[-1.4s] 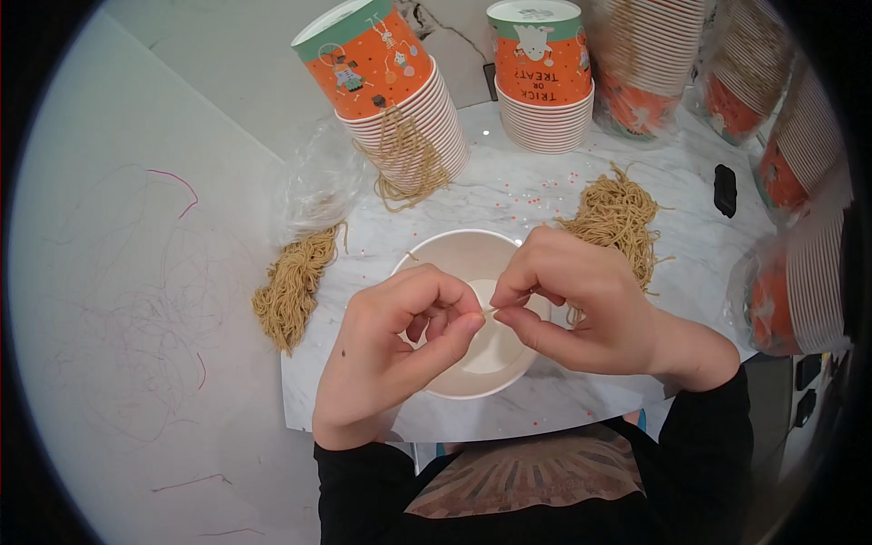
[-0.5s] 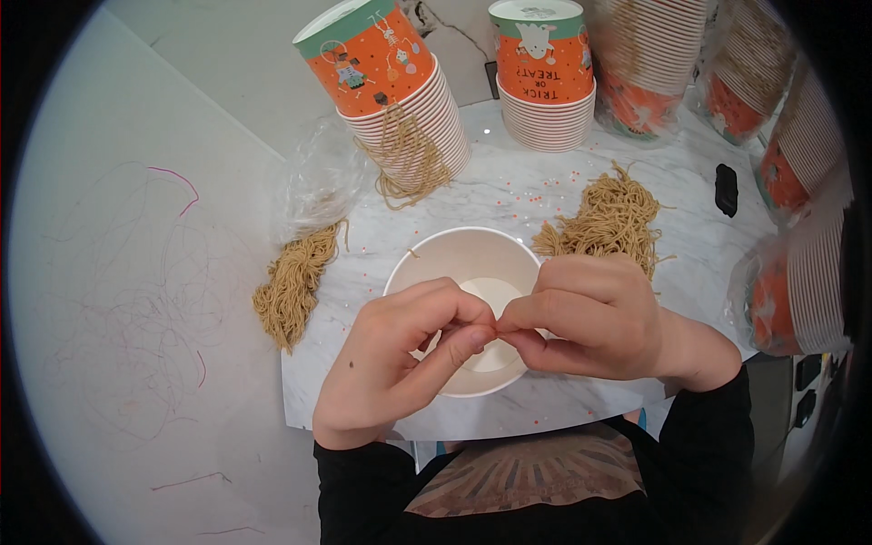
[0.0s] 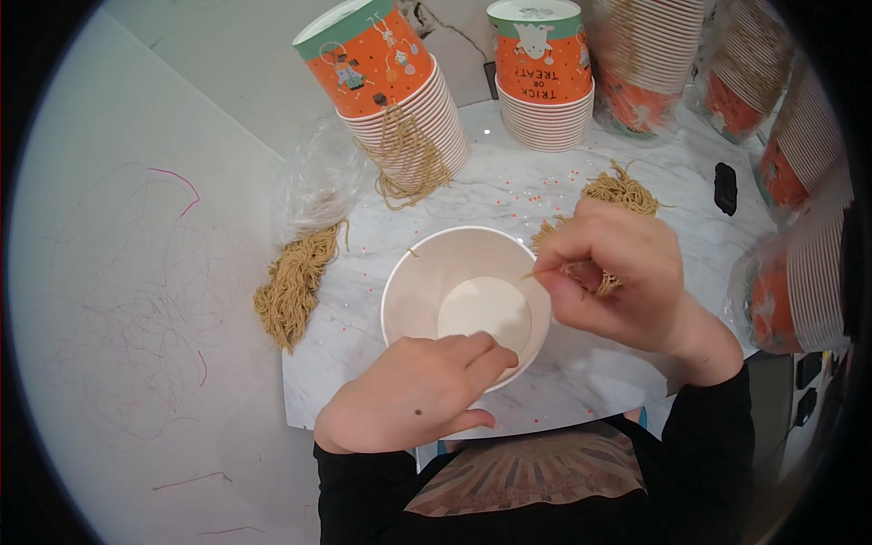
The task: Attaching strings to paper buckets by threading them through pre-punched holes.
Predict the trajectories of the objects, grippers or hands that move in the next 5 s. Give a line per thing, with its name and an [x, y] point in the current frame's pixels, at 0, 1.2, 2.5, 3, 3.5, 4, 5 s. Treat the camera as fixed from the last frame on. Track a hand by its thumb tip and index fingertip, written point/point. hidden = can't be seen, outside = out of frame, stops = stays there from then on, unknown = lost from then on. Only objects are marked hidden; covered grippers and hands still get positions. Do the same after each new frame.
orange Halloween paper bucket: [466, 308] [495, 301] [477, 303] [496, 337] [547, 373] [548, 361] [539, 352]
tan twine string: [529, 275] [502, 282] [505, 279] [500, 250] [514, 292] [485, 277] [456, 270]
left hand: [498, 414]/[507, 363] [490, 333]/[490, 275] [487, 293]/[494, 285] [475, 290]/[476, 278] [494, 287]/[493, 280] [470, 298]/[463, 271] [468, 277]/[458, 274]
right hand: [550, 277]/[549, 269] [524, 294]/[523, 279] [525, 289]/[535, 274] [528, 269]/[522, 259] [521, 303]/[521, 286] [524, 291]/[522, 281] [520, 276]/[512, 267]

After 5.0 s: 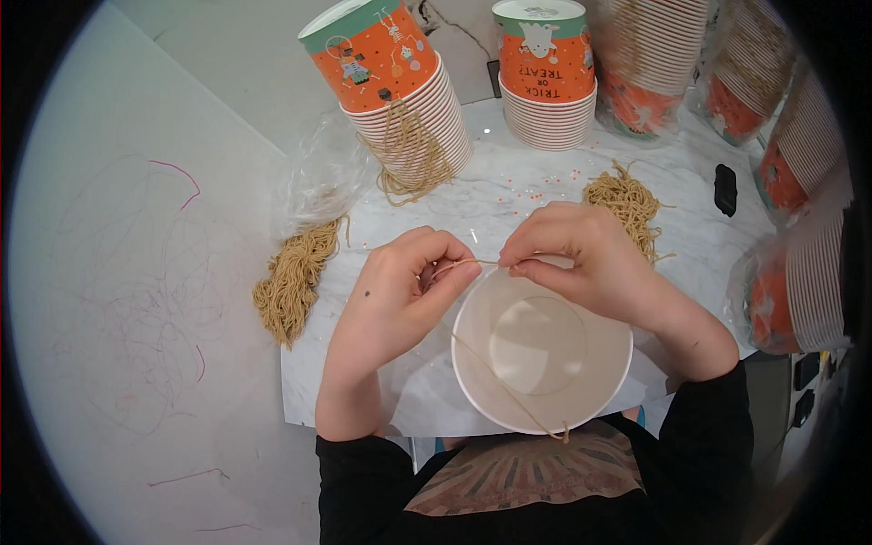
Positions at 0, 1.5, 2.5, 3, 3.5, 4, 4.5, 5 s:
tan twine string: [461, 264] [469, 249] [471, 234] [478, 233] [460, 297] [463, 293] stops
left hand: [472, 272]/[462, 269] [490, 253]/[479, 242] [493, 239]/[484, 234] [503, 251]/[496, 232] [506, 253]/[510, 221] [506, 244]/[508, 234] [511, 236]/[508, 230] [507, 235]/[508, 228]
right hand: [524, 271]/[517, 263] [531, 235]/[523, 228] [528, 237]/[524, 231] [529, 237]/[522, 231] [535, 238]/[533, 223] [534, 247]/[535, 230] [524, 265]/[540, 243] [532, 251]/[539, 243]

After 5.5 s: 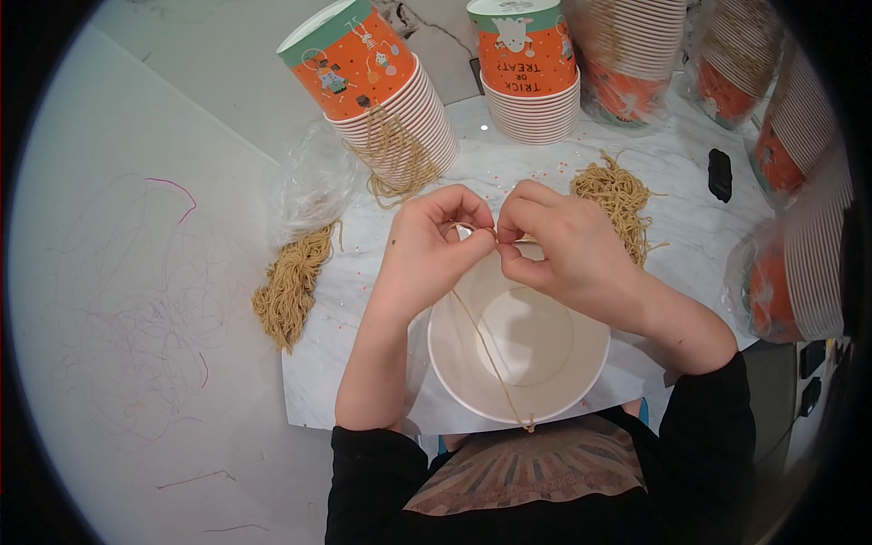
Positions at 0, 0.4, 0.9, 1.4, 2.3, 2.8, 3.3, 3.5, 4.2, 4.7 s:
orange Halloween paper bucket: [519, 334] [517, 334] [517, 318] [520, 316] [515, 326] stops
tan twine string: [456, 294] [449, 292] [458, 286] [456, 288] [453, 291] [460, 296] [459, 296] [454, 293] [453, 282] [447, 271]
left hand: [482, 238]/[482, 227] [480, 233]/[476, 224] [489, 215]/[488, 207] [493, 204]/[491, 196] [489, 209]/[486, 201] [487, 213]/[483, 205] [482, 214]/[473, 205] [474, 219]/[474, 207] [487, 217]/[481, 223] [479, 216]/[479, 221]
right hand: [513, 248]/[517, 236] [506, 253]/[510, 231] [511, 220]/[516, 210] [518, 199]/[518, 196] [502, 205]/[506, 204] [505, 210]/[505, 208] [504, 213]/[502, 215] [502, 213]/[499, 216] [499, 219]/[502, 218] [502, 233]/[508, 223]

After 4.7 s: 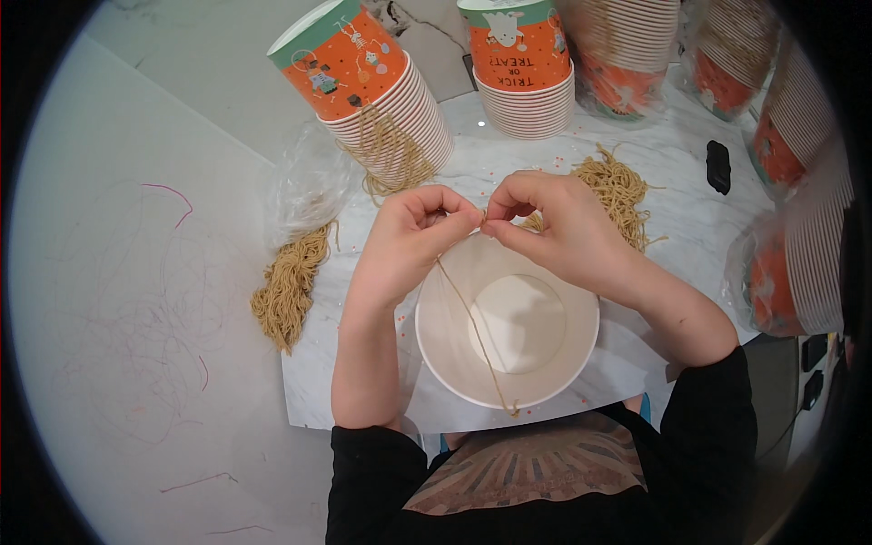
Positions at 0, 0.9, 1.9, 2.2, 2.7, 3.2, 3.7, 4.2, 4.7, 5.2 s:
orange Halloween paper bucket: [507, 320] [507, 326] [509, 329] [510, 329] [510, 329] [510, 328] [506, 327] [483, 327] [475, 323] [472, 325]
tan twine string: [443, 270] [429, 271] [435, 274] [442, 272] [440, 263] [425, 253] [392, 256] [385, 271] [378, 279] hidden
left hand: [474, 213]/[474, 218] [454, 225]/[456, 223] [472, 227]/[470, 225] [481, 221]/[474, 204] [478, 205]/[465, 190] [454, 202]/[433, 190] [421, 208]/[397, 199] [413, 213]/[397, 211] [396, 246]/[392, 213] [405, 392]/[434, 321]
right hand: [497, 230]/[503, 220] [505, 238]/[512, 235] [499, 229]/[505, 228] [492, 215]/[494, 220] [491, 222]/[497, 225] [494, 219]/[494, 225] [499, 238]/[501, 240] [505, 245]/[500, 245] [582, 296]/[539, 279] [553, 288]/[544, 256]

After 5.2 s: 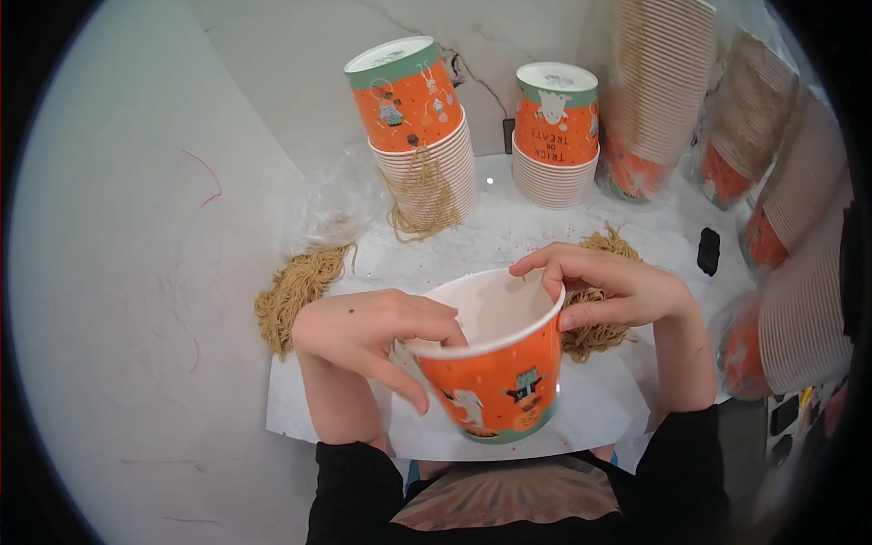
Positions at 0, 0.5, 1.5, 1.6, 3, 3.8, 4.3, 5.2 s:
orange Halloween paper bucket: [488, 357] [456, 273] [371, 42] [375, 46] [408, 99] stops
orange Halloween paper bucket: [556, 114] [556, 114] [556, 114] [556, 114] [548, 118] [563, 111] [560, 59] [486, 207]
left hand: [424, 405]/[459, 347] [365, 203]/[404, 186] [268, 198]/[296, 177] [271, 200]/[295, 182] [291, 208]/[295, 206] [292, 211]/[295, 206] unknown
right hand: [563, 334]/[559, 308] [516, 315]/[538, 176] [346, 43]/outside [351, 46]/outside [519, 100]/[531, 61] [570, 93]/[576, 82] [579, 46]/[586, 32] [595, 221]/[593, 209]

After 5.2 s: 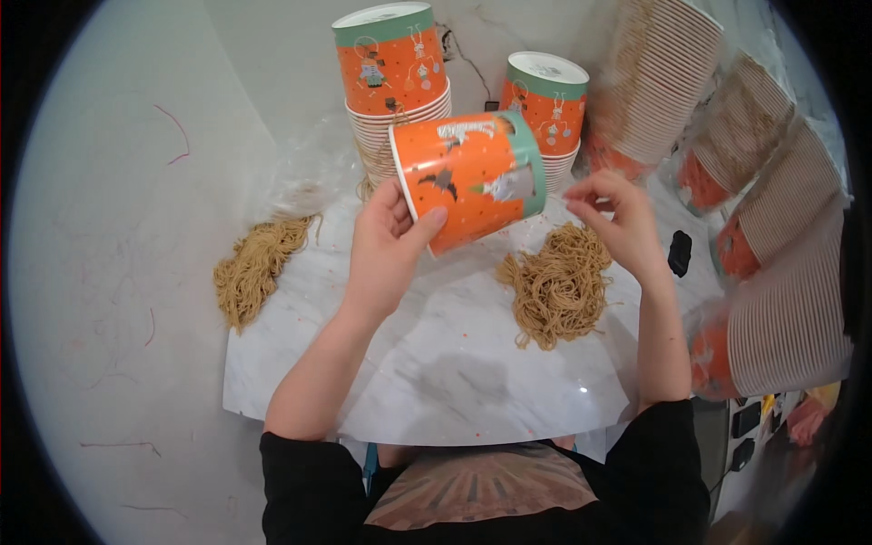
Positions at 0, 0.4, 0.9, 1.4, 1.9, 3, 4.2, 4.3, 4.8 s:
orange Halloween paper bucket: [467, 180] [438, 217] [450, 229] [440, 212] stops
tan twine string: hidden hidden [549, 242] [486, 347] [510, 344] [479, 313] [466, 300] stops
left hand: [440, 210]/[433, 179] [427, 261]/[417, 249] [439, 277]/[403, 247] [496, 347]/[496, 325] [495, 349]/[504, 344] [464, 317]/[470, 311] [458, 293]/[463, 308] [459, 293]/[465, 305] [454, 293]/[459, 311]
right hand: [573, 208]/[573, 196] [559, 262]/[560, 254] [562, 251]/[563, 246] [499, 354]/[498, 339] [613, 235]/[611, 230] [555, 253]/[555, 218] [476, 306]/[472, 299] stops

